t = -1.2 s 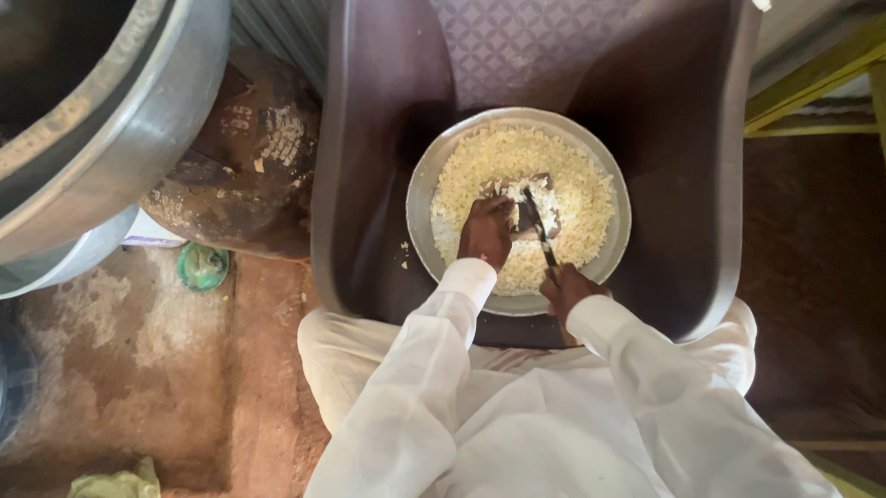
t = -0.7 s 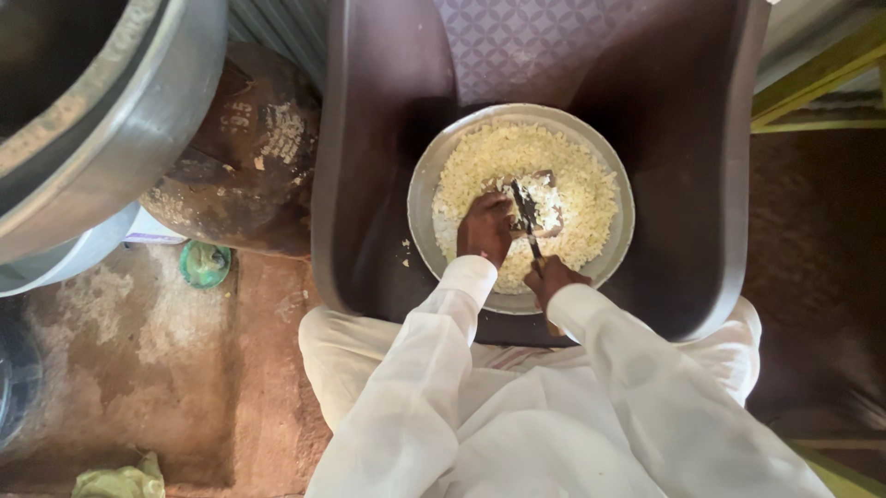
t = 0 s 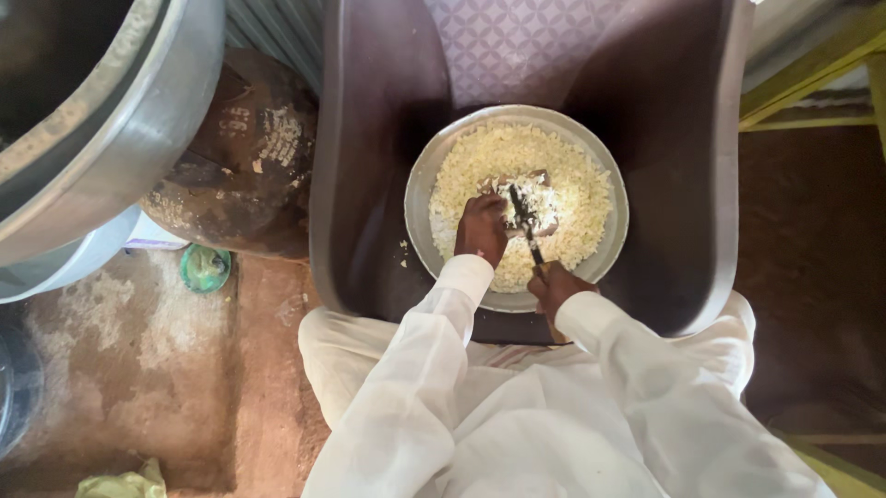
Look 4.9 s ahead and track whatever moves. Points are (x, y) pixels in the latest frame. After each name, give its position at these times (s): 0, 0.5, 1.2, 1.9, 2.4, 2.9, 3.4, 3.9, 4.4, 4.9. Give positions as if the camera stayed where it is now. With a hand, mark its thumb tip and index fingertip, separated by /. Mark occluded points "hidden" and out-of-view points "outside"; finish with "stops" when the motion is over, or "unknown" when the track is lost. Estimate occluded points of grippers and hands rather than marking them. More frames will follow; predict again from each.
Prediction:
black-bladed knife with wooden handle: (537, 256) (529, 255) (552, 266) (531, 256) (551, 265) (531, 260) (522, 251) (550, 264) (527, 255) (541, 261)
left hand: (496, 219)/(506, 204) (497, 222)/(509, 211) (499, 213)/(508, 186) (500, 217)/(502, 206) (499, 223)/(502, 204) (492, 218)/(504, 207) (497, 219)/(502, 213) (494, 216)/(502, 201) (498, 210)/(497, 208) (495, 214)/(501, 209)
right hand: (529, 280)/(539, 279) (520, 279)/(536, 276) (547, 292)/(556, 295) (520, 276)/(529, 281) (545, 288)/(558, 289) (521, 280)/(534, 282) (521, 275)/(539, 275) (541, 287)/(554, 290) (514, 272)/(519, 284) (533, 284)/(544, 288)

